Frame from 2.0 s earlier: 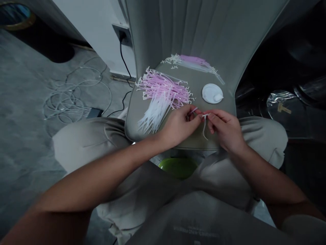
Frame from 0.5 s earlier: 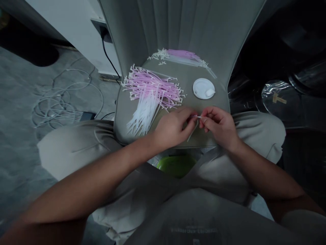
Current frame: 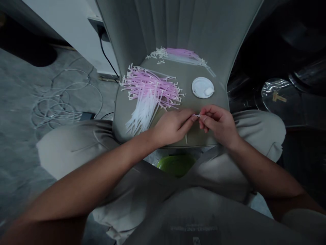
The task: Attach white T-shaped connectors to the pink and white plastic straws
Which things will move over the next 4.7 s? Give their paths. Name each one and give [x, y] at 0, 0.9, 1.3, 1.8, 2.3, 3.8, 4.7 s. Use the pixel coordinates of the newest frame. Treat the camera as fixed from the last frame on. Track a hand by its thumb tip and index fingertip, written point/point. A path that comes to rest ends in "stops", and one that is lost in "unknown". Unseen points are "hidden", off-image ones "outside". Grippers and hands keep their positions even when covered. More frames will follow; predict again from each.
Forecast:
white plastic straw: [186, 137] [186, 134] [184, 136] [189, 133] [193, 132] hidden hidden
pink plastic straw: [194, 116] [196, 117] [196, 119] [195, 117] [195, 114] [209, 113] [210, 116]
left hand: [196, 119]/[191, 125] [199, 118]/[192, 129] [197, 122]/[193, 126] [201, 120]/[195, 125] [196, 118]/[189, 120] [197, 123]/[196, 127] [198, 125]/[197, 130]

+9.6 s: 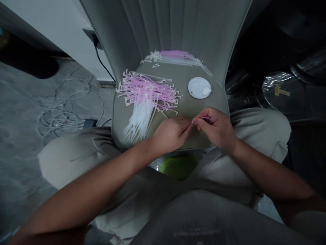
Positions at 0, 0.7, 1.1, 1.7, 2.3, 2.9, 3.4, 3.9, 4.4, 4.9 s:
white plastic straw: hidden [208, 139] [209, 137] [208, 137] [210, 139] [211, 135] [211, 133] [201, 126] [202, 131] [203, 137]
pink plastic straw: [206, 118] [205, 117] [205, 117] [203, 114] [189, 114] [196, 120] [181, 108] [175, 111] [178, 114] [175, 114]
white T-shaped connector: [193, 122] [194, 123] [194, 123] [197, 119] hidden hidden [195, 108] [187, 103] [188, 111] [186, 113]
left hand: [192, 127]/[190, 132] [194, 128]/[194, 131] [194, 128]/[194, 131] [193, 124]/[189, 129] [187, 104]/[190, 113] [187, 122]/[185, 122] [178, 110]/[179, 110] [176, 112]/[178, 113] [180, 114]/[183, 117] [176, 114]/[180, 119]
right hand: [192, 119]/[196, 122] [192, 119]/[196, 123] [192, 119]/[197, 123] [196, 112]/[199, 117] [190, 119]/[190, 120] [188, 123]/[188, 125] [195, 106]/[193, 110] [188, 104]/[185, 106] [188, 104]/[188, 114] [186, 105]/[188, 115]

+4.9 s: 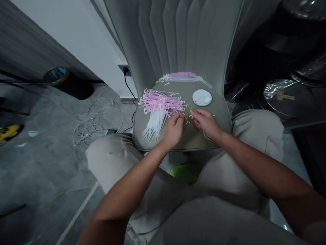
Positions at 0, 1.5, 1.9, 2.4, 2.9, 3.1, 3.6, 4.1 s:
left hand: [183, 117]/[186, 121] [188, 121]/[190, 128] [189, 121]/[190, 128] [188, 124]/[188, 130] [188, 123]/[187, 129] [188, 123]/[187, 129] [188, 123]/[190, 129] [186, 123]/[185, 130]
right hand: [190, 109]/[193, 118] [189, 115]/[193, 124] [188, 116]/[193, 126] stops

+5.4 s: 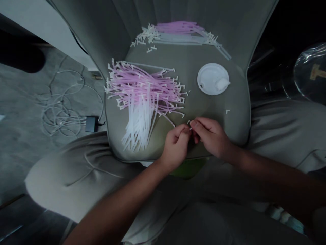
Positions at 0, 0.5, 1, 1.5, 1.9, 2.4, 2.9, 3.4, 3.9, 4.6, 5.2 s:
white T-shaped connector: [191, 128] [190, 127] [190, 127] [190, 127] [190, 127] [193, 125] [196, 123] [196, 121] [196, 122] [198, 121] [197, 126]
left hand: [190, 128]/[191, 142] [189, 127]/[189, 141] [189, 127]/[188, 140] [189, 127]/[188, 140] [189, 127]/[188, 140] [192, 131]/[190, 137] [193, 128]/[193, 125] [190, 126]/[193, 122] [191, 126]/[191, 128] [194, 125]/[195, 125] [192, 128]/[195, 127]
right hand: [190, 121]/[194, 136] [190, 121]/[194, 136] [189, 121]/[194, 136] [189, 121]/[195, 136] [188, 122]/[194, 136] [192, 122]/[201, 136] [197, 116]/[199, 131] [199, 115]/[200, 131] [197, 117]/[200, 132] [200, 116]/[203, 132] [198, 120]/[202, 135]

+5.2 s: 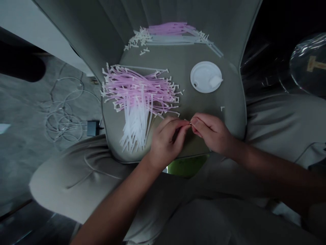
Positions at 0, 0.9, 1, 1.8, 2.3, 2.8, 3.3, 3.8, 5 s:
right hand: [191, 118]/[197, 133] [193, 115]/[198, 131] [193, 115]/[198, 131] [193, 118]/[201, 132] [193, 121]/[200, 134] [192, 121]/[199, 134] [192, 113]/[197, 129] [194, 115]/[198, 132] [195, 119]/[203, 137]

